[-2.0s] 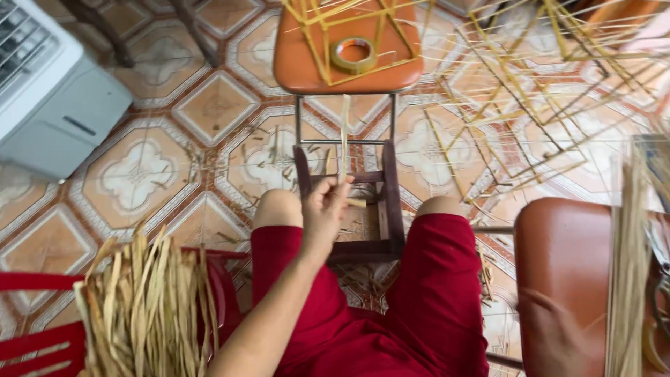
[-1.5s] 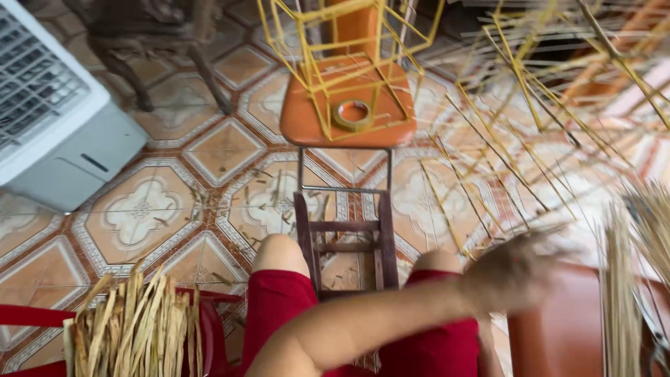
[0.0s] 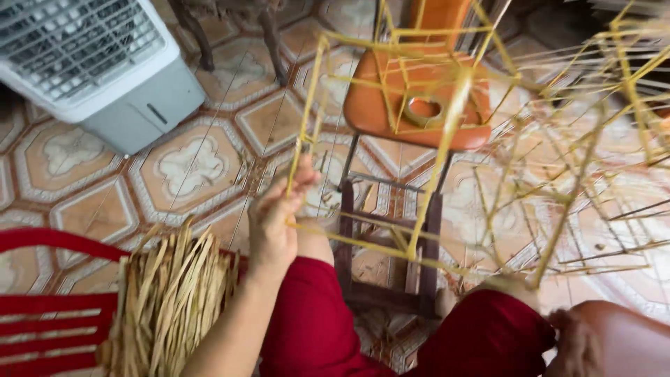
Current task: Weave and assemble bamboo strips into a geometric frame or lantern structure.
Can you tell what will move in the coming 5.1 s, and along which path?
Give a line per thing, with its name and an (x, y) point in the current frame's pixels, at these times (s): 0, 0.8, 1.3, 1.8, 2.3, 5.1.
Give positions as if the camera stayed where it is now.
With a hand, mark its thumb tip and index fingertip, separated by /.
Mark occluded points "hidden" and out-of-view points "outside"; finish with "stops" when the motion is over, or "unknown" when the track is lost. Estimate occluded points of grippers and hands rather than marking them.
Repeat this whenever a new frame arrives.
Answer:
yellow wire box frame: (440, 173) (423, 227) (425, 229) (414, 241) (424, 253) (400, 232)
left hand: (293, 197)/(304, 165) (283, 279)/(275, 263) (280, 218)/(270, 217) (331, 255)/(335, 248) (320, 266)/(333, 257) (213, 273)/(217, 275)

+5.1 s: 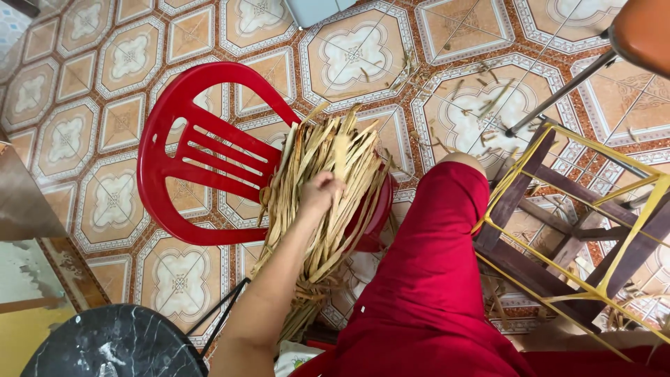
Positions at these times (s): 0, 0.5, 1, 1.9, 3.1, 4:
long dried fiber strip: (337, 188) (294, 131) (364, 134) (417, 127) (492, 262) (463, 186)
left hand: (341, 183)/(343, 186) (259, 3)/outside outside (378, 159)/(375, 153) (471, 189)/(508, 213) (395, 93)/(415, 99)

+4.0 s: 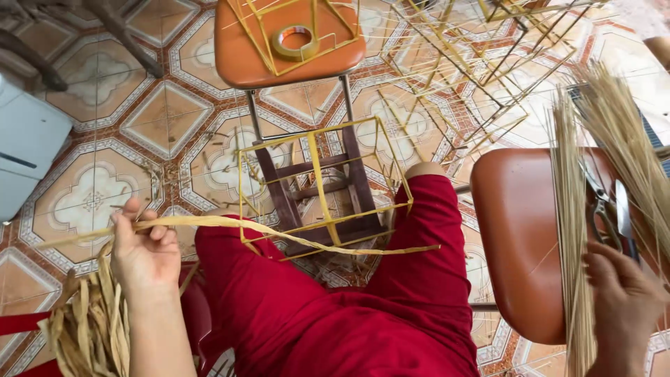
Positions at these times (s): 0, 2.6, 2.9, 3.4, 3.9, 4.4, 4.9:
long dried fiber strip: (241, 223) (259, 263) (325, 270) (236, 242) (74, 242) outside outside
metal scissors: (605, 215) hidden (370, 253) (368, 233) (366, 295) (303, 306) (234, 294)
left hand: (111, 216)/(134, 206) (209, 226)/(233, 219) (344, 269)/(342, 236) (205, 205)/(221, 190) outside outside unknown
right hand: (592, 256)/(584, 248) (541, 234)/(533, 223) (399, 290)/(386, 272) (384, 243)/(378, 209) (391, 304)/(369, 291) (342, 297)/(310, 300) (263, 295)/(256, 268)

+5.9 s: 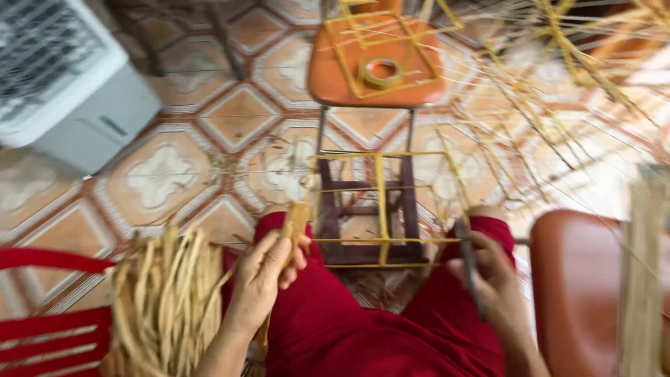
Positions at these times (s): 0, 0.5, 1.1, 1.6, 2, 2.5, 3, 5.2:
long dried fiber strip: (281, 262) (367, 262) (388, 276) (371, 274) (370, 262) (373, 259) (366, 297) hidden
metal scissors: (469, 267) (601, 283) (571, 300) (571, 300) (571, 300) (571, 300) (571, 300) hidden
left hand: (282, 240)/(303, 237) (375, 250)/(380, 245) (398, 257)/(399, 247) (379, 247)/(373, 242) (379, 246)/(371, 242) (379, 244)/(368, 239) (381, 238)/(373, 237) (207, 218)/(210, 215)
right hand: (458, 265)/(468, 237) (585, 299)/(610, 284) (451, 262)/(445, 245) (397, 248)/(396, 235) (392, 243)/(390, 232) (398, 232)/(394, 228) (392, 235)/(388, 230) unknown

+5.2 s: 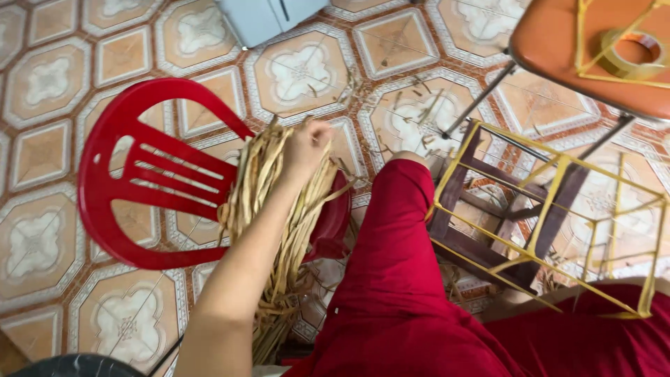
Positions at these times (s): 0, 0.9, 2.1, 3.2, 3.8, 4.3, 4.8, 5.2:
yellow wire box frame: (546, 220) (551, 220) (550, 199) (550, 213) (560, 223) (562, 228) (581, 241) (573, 243)
long dried fiber strip: hidden (517, 327) (494, 268) (513, 141) (477, 173) (551, 176) (513, 181) (508, 168)
left hand: (327, 138)/(330, 135) (442, 198)/(451, 205) (434, 206)/(446, 193) (451, 209)/(445, 200) (446, 215)/(456, 209) (461, 220)/(450, 220) (466, 213)/(453, 208) (469, 198)/(458, 210)

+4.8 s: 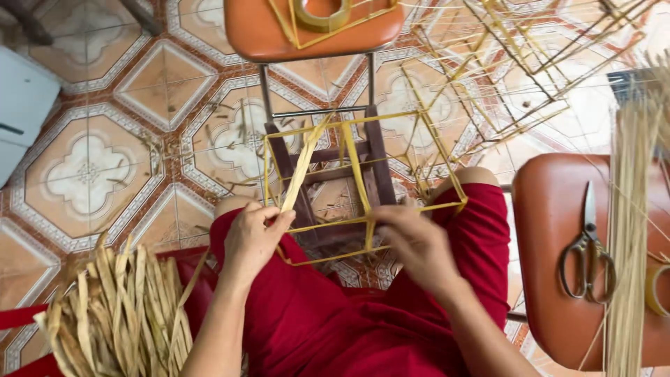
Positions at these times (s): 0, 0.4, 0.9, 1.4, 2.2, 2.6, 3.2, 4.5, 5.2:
yellow wire box frame: (361, 183) (359, 185) (362, 176) (363, 177) (359, 171) (362, 174) (363, 175) (361, 174) (352, 172)
long dried fiber strip: (306, 159) (297, 150) (293, 155) (287, 163) (275, 163) (277, 162) (286, 155) (315, 152) (336, 239)
thin bamboo stick: hidden hidden hidden hidden (283, 169) (289, 165) (293, 169) (281, 174) (267, 174)
left hand: (291, 213)/(283, 215) (287, 198)/(291, 211) (280, 215)/(275, 209) (289, 207)/(289, 213) (286, 203)/(281, 202) (286, 207)/(266, 173) (287, 212)/(297, 195) (301, 205)/(290, 218) (294, 209)/(281, 212)
right hand: (395, 226)/(388, 211) (664, 251)/outside unknown

